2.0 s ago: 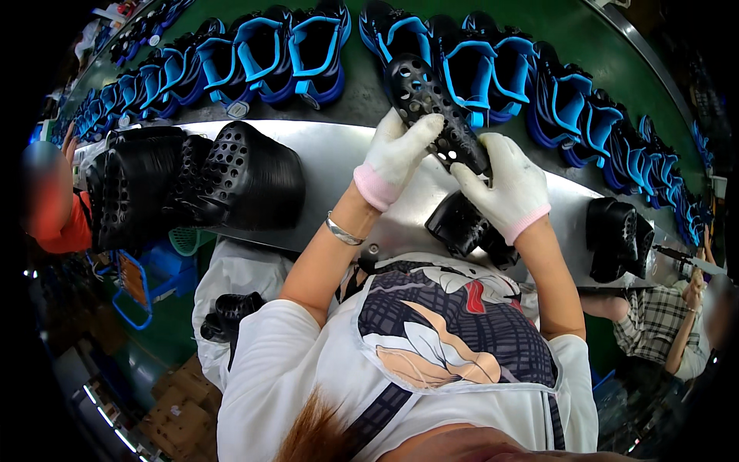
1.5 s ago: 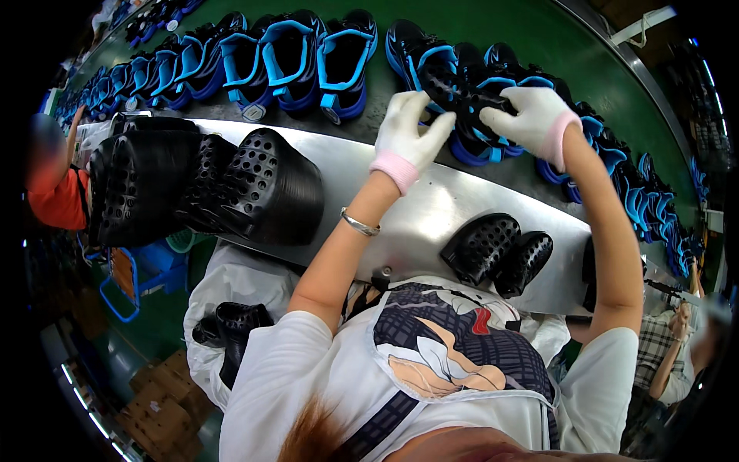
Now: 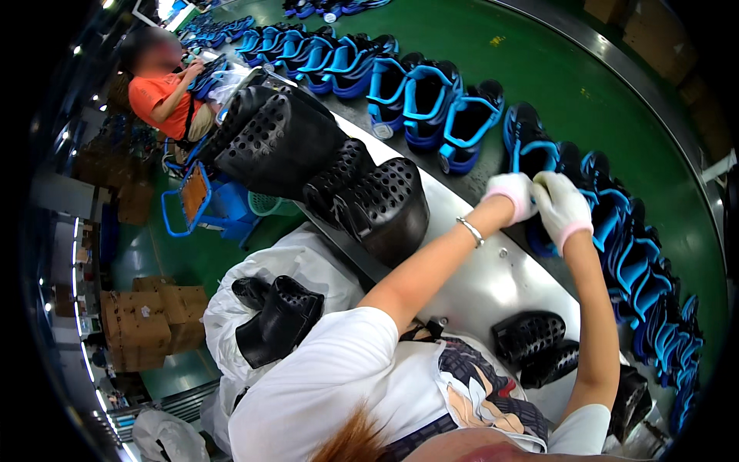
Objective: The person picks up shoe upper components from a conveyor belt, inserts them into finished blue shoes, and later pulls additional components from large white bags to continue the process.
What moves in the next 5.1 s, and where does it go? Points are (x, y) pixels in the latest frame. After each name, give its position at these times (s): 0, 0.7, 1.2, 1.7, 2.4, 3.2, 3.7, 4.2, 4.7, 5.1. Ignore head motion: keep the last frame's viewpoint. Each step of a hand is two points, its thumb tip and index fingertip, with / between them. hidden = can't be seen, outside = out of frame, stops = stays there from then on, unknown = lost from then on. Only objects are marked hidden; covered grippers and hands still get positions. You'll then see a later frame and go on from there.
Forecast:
black perforated shoe insert: (529, 335) (536, 327) (551, 330) (540, 289) (539, 256) (552, 180) (535, 171) (542, 178) (529, 169) hidden
blue and black sneaker: (530, 148) (466, 129) stops
blue and black sneaker: (564, 230) (564, 230) (564, 230) (564, 230) (564, 230) (537, 175) (529, 172) (528, 172) (517, 164) (507, 156)
left hand: (535, 201)/(525, 195) (533, 232)/(541, 222) (542, 265)/(544, 262) (537, 242)/(555, 241) (540, 212)/(541, 214) (541, 217)/(536, 204) (539, 218)/(534, 205) (534, 217)/(528, 204) (533, 211)/(524, 202) (525, 210)/(515, 201)
right hand: (537, 186)/(539, 186) (510, 351)/(543, 327) (530, 358)/(555, 335) (524, 336)/(551, 305) (519, 290)/(539, 294) (557, 181)/(579, 186) (544, 173)/(558, 171) (556, 184)/(580, 197) (531, 163)/(557, 174) (518, 156)/(528, 159)

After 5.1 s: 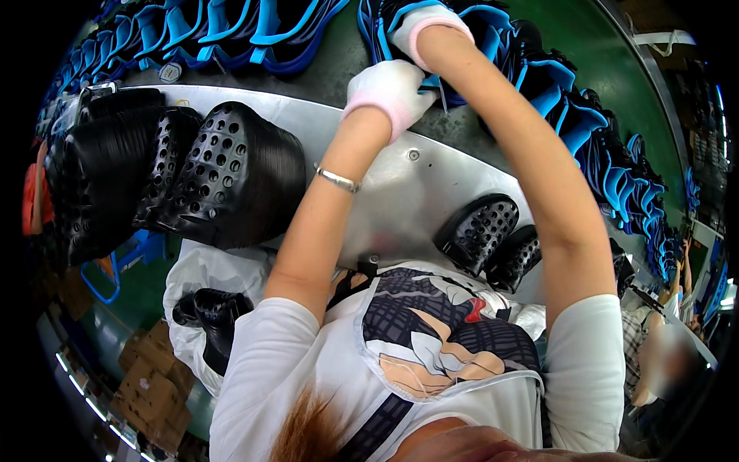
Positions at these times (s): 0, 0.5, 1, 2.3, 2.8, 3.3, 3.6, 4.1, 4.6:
black perforated shoe insert: (517, 255) (517, 255) (517, 255) (519, 251) (500, 222) (479, 167) (468, 155) (485, 98) (425, 41)
blue and black sneaker: (385, 40) (376, 36) (383, 33) (313, 30) stops
blue and black sneaker: (483, 40) (483, 40) (483, 40) (482, 79) (449, 61) (449, 61) (449, 61) (425, 43) (415, 44)
left hand: (429, 98)/(411, 90) (416, 95)/(401, 89) (402, 79)/(376, 92) (472, 107)/(450, 76) (498, 183)/(516, 190) (477, 163)/(476, 141) (462, 138)/(465, 116) (453, 116)/(440, 95) (450, 111)/(439, 94)
right hand: (399, 36)/(413, 36) (404, 45)/(401, 43) (518, 129)/(516, 114) (500, 283)/(527, 255) (494, 277)/(523, 230) (476, 229)/(501, 194) (463, 205)/(493, 186) (504, 119)/(519, 120) (421, 45)/(447, 51)

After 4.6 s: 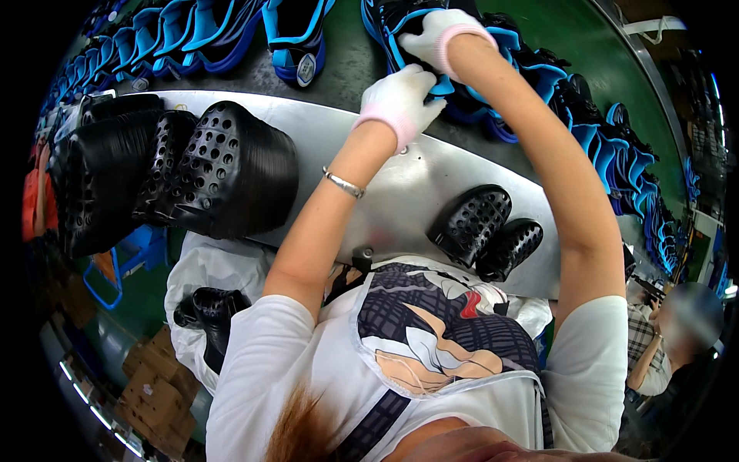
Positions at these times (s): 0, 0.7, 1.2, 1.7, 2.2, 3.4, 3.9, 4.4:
black perforated shoe insert: (473, 223) (473, 223) (471, 216) (469, 215) (447, 192) (488, 114) (422, 48) hidden
blue and black sneaker: (402, 40) (386, 41) (331, 42) (306, 32) stops
blue and black sneaker: (490, 81) (490, 81) (490, 81) (490, 81) (490, 81) (419, 30) (408, 42) (405, 38)
left hand: (438, 103)/(427, 88) (426, 96)/(406, 87) (356, 51)/(337, 32) (428, 119)/(427, 105) (451, 146)/(472, 136) (431, 75)/(421, 51) (443, 102)/(424, 91) (437, 109)/(418, 97)
right hand: (406, 41)/(433, 46) (402, 39)/(411, 41) (473, 261)/(494, 216) (473, 259)/(497, 222) (470, 260)/(491, 204) (503, 149)/(519, 133) (432, 45)/(459, 45) (401, 44)/(412, 46)

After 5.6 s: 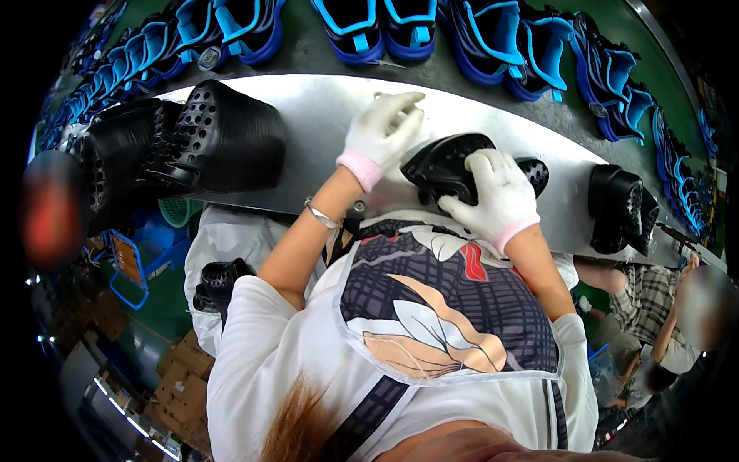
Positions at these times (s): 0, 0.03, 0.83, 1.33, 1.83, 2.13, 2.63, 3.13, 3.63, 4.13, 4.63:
black perforated shoe insert: (450, 165) (449, 167) (448, 157) (452, 157) (462, 146) (410, 104) (397, 56) outside hidden hidden hidden
black perforated shoe insert: (531, 176) (531, 176) (514, 187) (507, 163) (514, 174) stops
blue and black sneaker: (410, 27) (410, 27) (410, 27) (410, 27) (410, 27) (410, 27) (410, 27) outside outside (353, 2) outside
left hand: (416, 116)/(420, 98) (419, 119)/(423, 102) (431, 192)/(452, 144) (438, 198)/(443, 143) (419, 102)/(460, 115) (387, 87)/(405, 66) (389, 55)/(397, 42) (384, 28)/(377, 18) (405, 46)/(391, 41) (398, 49)/(383, 49) (386, 39)/(363, 51)
right hand: (451, 201)/(472, 167) (452, 202)/(474, 168) (507, 218)/(530, 185) (495, 203)/(518, 169) (455, 220)/(472, 155) (425, 164)/(441, 109) (421, 107)/(455, 99) (411, 13)/(451, 10) (373, 10)/(374, 5) (384, 10)/(376, 6) (359, 7)/(362, 6)

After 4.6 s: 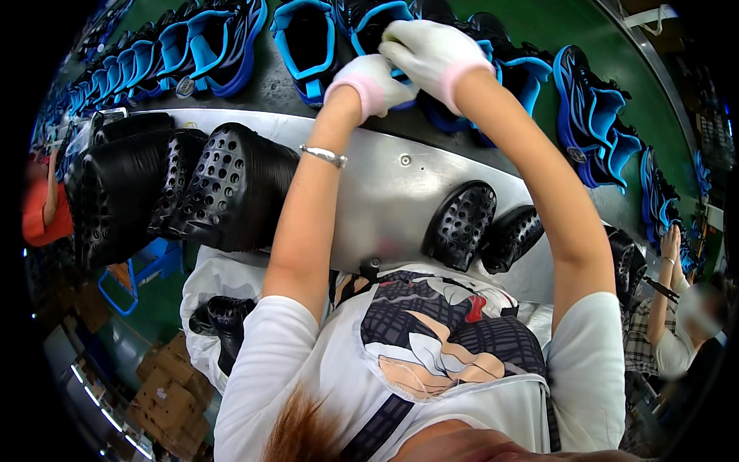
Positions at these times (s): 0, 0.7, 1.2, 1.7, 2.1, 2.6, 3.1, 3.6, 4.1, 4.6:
black perforated shoe insert: (462, 223) (462, 219) (481, 216) (469, 219) (508, 212) (460, 222) (446, 150) (440, 78) hidden hidden
blue and black sneaker: (379, 37) (365, 33) (321, 44) stops
blue and black sneaker: (467, 74) (467, 74) (467, 74) (414, 51) (420, 79) (420, 79) (420, 79) (401, 71) (391, 74) (374, 50)
left hand: (414, 89)/(387, 96) (395, 44)/(363, 64) (377, 79)/(366, 49) (430, 102)/(424, 86) (497, 139)/(476, 117) (479, 177)/(495, 183) (448, 138)/(420, 76) (418, 25)/(403, 5) (398, 22)/(378, 17) (430, 114)/(409, 108)
right hand: (395, 54)/(395, 51) (456, 270)/(468, 231) (476, 256)/(496, 234) (474, 251)/(494, 233) (526, 252)/(534, 226) (501, 252)/(510, 214) (456, 204)/(472, 177) (473, 96)/(503, 95) (404, 57)/(405, 53) (408, 57)/(405, 50)

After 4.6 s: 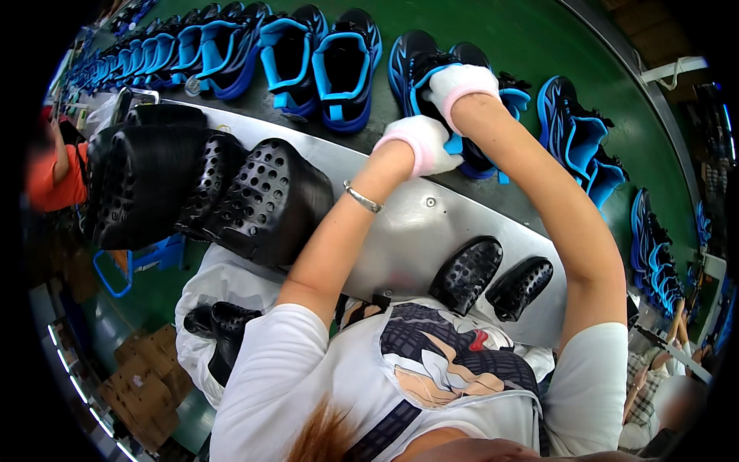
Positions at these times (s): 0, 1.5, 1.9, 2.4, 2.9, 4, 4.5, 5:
black perforated shoe insert: (521, 286) (519, 277) (512, 281) (509, 274) (513, 211) (510, 153) (461, 81) hidden
blue and black sneaker: (421, 92) (446, 91) (407, 88) stops
blue and black sneaker: (499, 115) (499, 115) (499, 115) (499, 115) (499, 115) (470, 86) (458, 79) (453, 74)
left hand: (460, 160)/(440, 150) (476, 149)/(476, 118) (497, 202)/(496, 180) (534, 239)/(527, 257) (527, 223)/(513, 172) (472, 152)/(463, 117) (468, 130)/(459, 124) (462, 132)/(450, 127)
right hand: (447, 103)/(445, 95) (509, 299)/(525, 284) (512, 295)/(530, 275) (526, 306)/(539, 267) (519, 252)/(536, 228) (529, 176)/(539, 174) (454, 75)/(480, 81) (443, 60)/(451, 62)

